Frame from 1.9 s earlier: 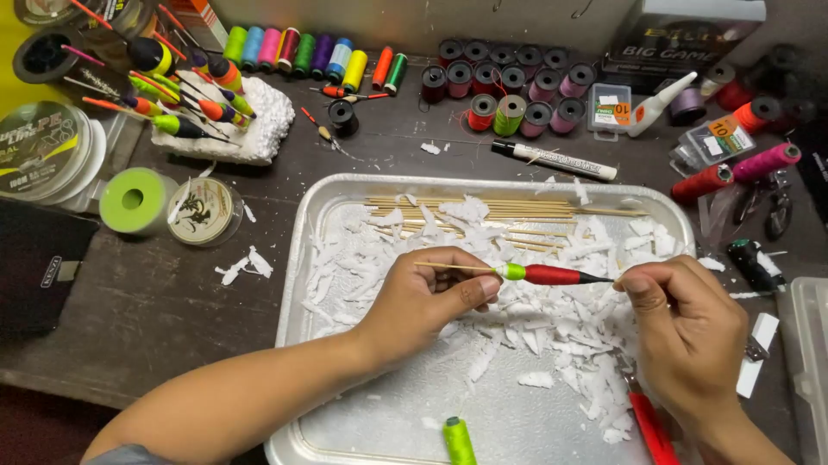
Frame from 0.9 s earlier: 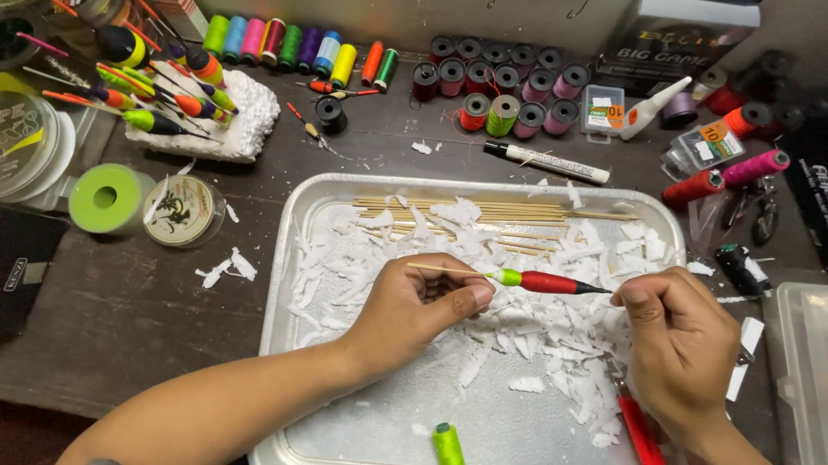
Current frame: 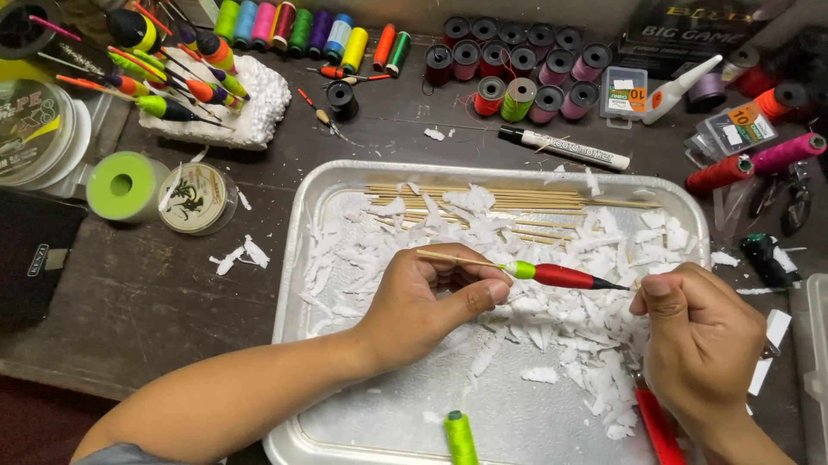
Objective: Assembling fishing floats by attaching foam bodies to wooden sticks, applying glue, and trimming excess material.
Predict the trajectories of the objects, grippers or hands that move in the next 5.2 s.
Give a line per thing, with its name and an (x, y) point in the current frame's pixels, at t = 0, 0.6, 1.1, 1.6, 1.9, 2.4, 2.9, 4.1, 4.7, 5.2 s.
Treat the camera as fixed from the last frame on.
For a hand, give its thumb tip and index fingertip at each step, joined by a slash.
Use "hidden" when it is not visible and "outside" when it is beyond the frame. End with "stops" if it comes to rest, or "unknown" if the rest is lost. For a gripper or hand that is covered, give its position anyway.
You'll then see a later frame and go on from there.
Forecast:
red and green fishing float on a wooden stick: (546, 274) (547, 280) (547, 285) (544, 298) (543, 315) (530, 278) (548, 247) (545, 256) (547, 257) (551, 262)
left hand: (506, 290)/(508, 286) (505, 291)/(506, 287) (506, 295)/(506, 291) (503, 305)/(492, 309) (504, 326)/(493, 324) (484, 289)/(467, 290) (500, 280)/(502, 277) (500, 280)/(500, 274) (501, 283)/(501, 276) (502, 286)/(504, 280)
right hand: (658, 270)/(636, 315) (655, 272)/(641, 336) (645, 271)/(636, 336) (624, 276)/(638, 344) (616, 285)/(633, 353) (613, 293)/(619, 288) (643, 265)/(649, 268) (644, 268)/(645, 275) (649, 268)/(644, 278) (656, 268)/(643, 285)

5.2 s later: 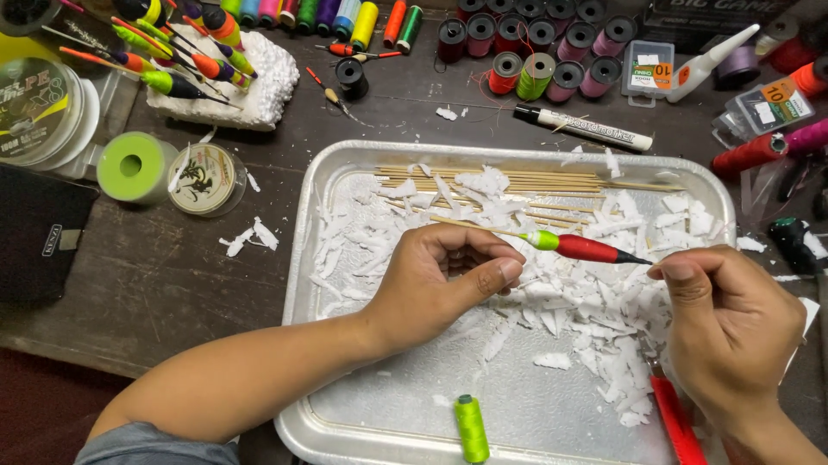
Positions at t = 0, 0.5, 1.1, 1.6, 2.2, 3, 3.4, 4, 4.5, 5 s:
red and green fishing float on a wooden stick: (567, 245) (565, 247) (560, 252) (561, 258) (558, 266) (559, 267) (557, 272) (549, 255) (551, 248) (552, 256)
neon green thread spool: (471, 429) (471, 429) (471, 429) (462, 427) (463, 426) (461, 427) (461, 427) (452, 431) (451, 424) (451, 422)
left hand: (516, 270)/(518, 264) (519, 273)/(520, 264) (520, 276)/(523, 272) (518, 274)/(521, 272) (520, 280)/(517, 277) (522, 289)/(520, 286) (526, 293)/(524, 290) (514, 274)/(518, 273) (510, 276)/(513, 267) (514, 279)/(517, 275)
right hand: (678, 252)/(662, 271) (679, 256)/(662, 281) (678, 253)/(655, 301) (675, 254)/(659, 314) (668, 258)/(640, 307) (658, 259)/(652, 286) (652, 261)/(650, 276) (643, 274)/(654, 271) (653, 269)/(660, 275) (657, 268)/(659, 276)

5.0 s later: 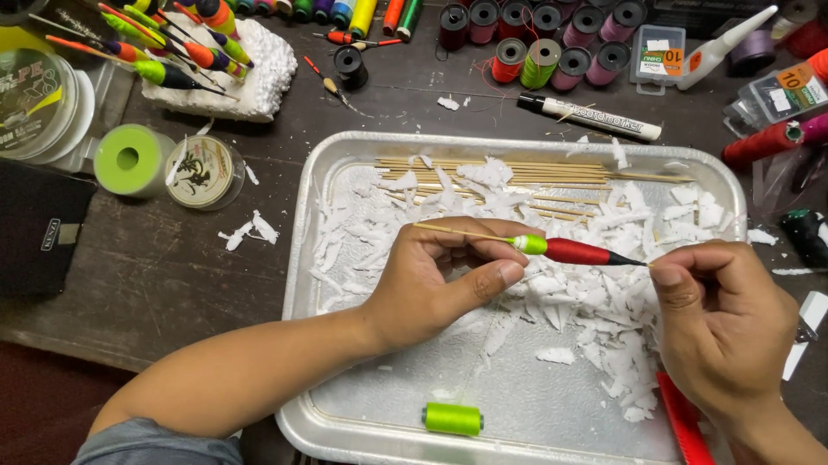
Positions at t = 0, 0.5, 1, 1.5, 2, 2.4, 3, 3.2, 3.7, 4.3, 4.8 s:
neon green thread spool: (452, 418) (451, 412) (459, 428) (462, 428) (464, 425) (466, 427) (469, 426) (469, 426) (469, 426) (476, 425) (479, 425)
right hand: (665, 261)/(667, 269) (673, 256)/(669, 274) (675, 255)/(662, 281) (675, 257)/(655, 289) (673, 256)/(654, 304) (657, 273)/(668, 263) (666, 257)/(669, 257) (664, 259)/(667, 260) (667, 260)/(665, 264) stops

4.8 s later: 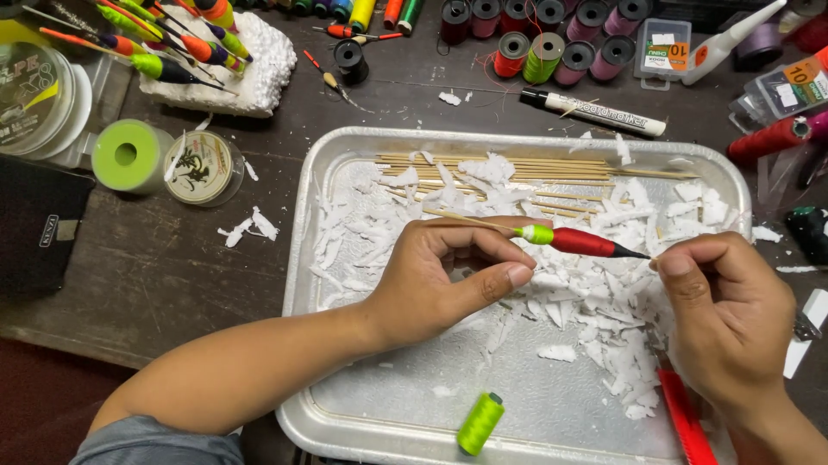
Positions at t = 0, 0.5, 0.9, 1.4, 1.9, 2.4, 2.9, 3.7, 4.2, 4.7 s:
red and green fishing float on a wooden stick: (563, 239) (561, 248) (559, 249) (560, 251) (559, 257) (561, 252) (565, 242) (562, 245) (559, 252) (562, 258)
neon green thread spool: (480, 424) (483, 422) (488, 421) (499, 422) stops
right hand: (674, 251)/(668, 267) (676, 252)/(663, 276) (676, 254)/(654, 285) (672, 251)/(652, 295) (668, 254)/(652, 310) (658, 262)/(662, 264) (662, 261)/(661, 269) (669, 256)/(658, 275) (673, 258)/(653, 288) (673, 256)/(654, 308)

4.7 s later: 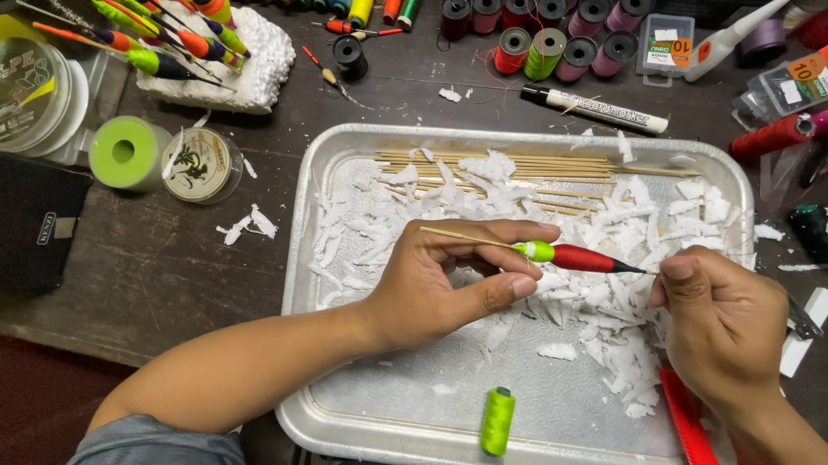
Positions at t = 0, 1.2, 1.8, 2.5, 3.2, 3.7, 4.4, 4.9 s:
neon green thread spool: (497, 421) (520, 426) (531, 429) (533, 424) (532, 426) (525, 434) (514, 425) (513, 424)
right hand: (674, 253)/(655, 306) (675, 262)/(675, 274) (684, 255)/(675, 283) (681, 257)/(660, 303) (668, 264)/(677, 266) (675, 261)/(672, 272) (684, 263)/(663, 298) (681, 259)/(666, 313)

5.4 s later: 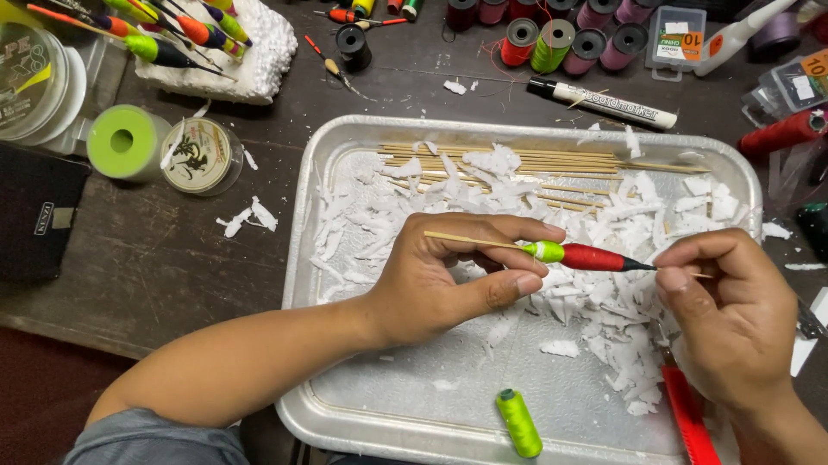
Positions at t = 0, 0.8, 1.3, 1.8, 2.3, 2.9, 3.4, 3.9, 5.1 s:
red and green fishing float on a wooden stick: (572, 256) (573, 247) (582, 243) (585, 240) (572, 256) stops
neon green thread spool: (519, 422) (519, 422) (519, 422) (519, 422) (519, 422) (508, 427) (501, 427) (496, 428) (489, 432)
right hand: (668, 269)/(667, 261) (674, 262)/(674, 273) (682, 258)/(678, 276) (685, 255)/(678, 283) (683, 255)/(659, 302) (655, 268)/(650, 281) (667, 257)/(664, 284) (674, 257)/(669, 298) (680, 259)/(679, 283)

